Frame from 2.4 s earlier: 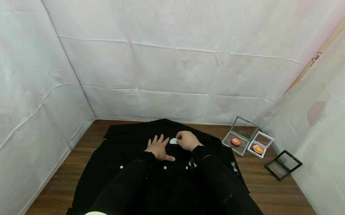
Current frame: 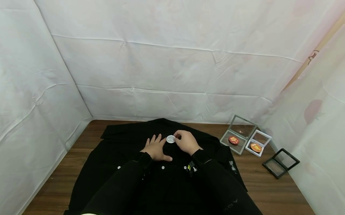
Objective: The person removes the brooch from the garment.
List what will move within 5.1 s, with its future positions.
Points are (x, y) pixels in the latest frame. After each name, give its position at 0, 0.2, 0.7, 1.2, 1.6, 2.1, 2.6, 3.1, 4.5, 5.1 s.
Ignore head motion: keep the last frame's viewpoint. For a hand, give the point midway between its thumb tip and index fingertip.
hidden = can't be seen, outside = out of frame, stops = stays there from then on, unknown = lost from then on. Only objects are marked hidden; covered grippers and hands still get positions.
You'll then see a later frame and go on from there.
round yellow and purple brooch with white back: (171, 139) (172, 139) (173, 143) (174, 162) (176, 169) (174, 166) (174, 157) (176, 160) (177, 163) (176, 162)
left hand: (168, 149) (167, 147) (171, 144) (171, 160) (171, 169) (169, 167) (167, 160) (170, 165) stops
right hand: (172, 139) (173, 139) (174, 143) (174, 161) (175, 167) (173, 164) (174, 161) (175, 163) stops

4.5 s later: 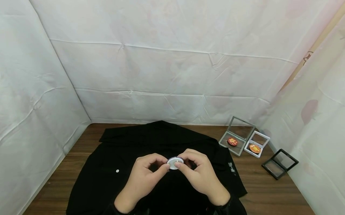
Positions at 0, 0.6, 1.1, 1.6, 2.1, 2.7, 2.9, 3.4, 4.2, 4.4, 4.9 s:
round yellow and purple brooch with white back: (175, 163) (174, 163) (173, 163) (172, 164) (174, 167) (177, 172) (178, 172) (182, 163) (225, 155) (243, 157) (264, 162)
left hand: (168, 166) (167, 165) (167, 166) (167, 166) (169, 167) (172, 170) (173, 171) (167, 166) (146, 169) (142, 173) unknown
right hand: (174, 164) (173, 164) (172, 164) (172, 163) (174, 166) (176, 176) (175, 176) (179, 168) (221, 156) (240, 158) (263, 164)

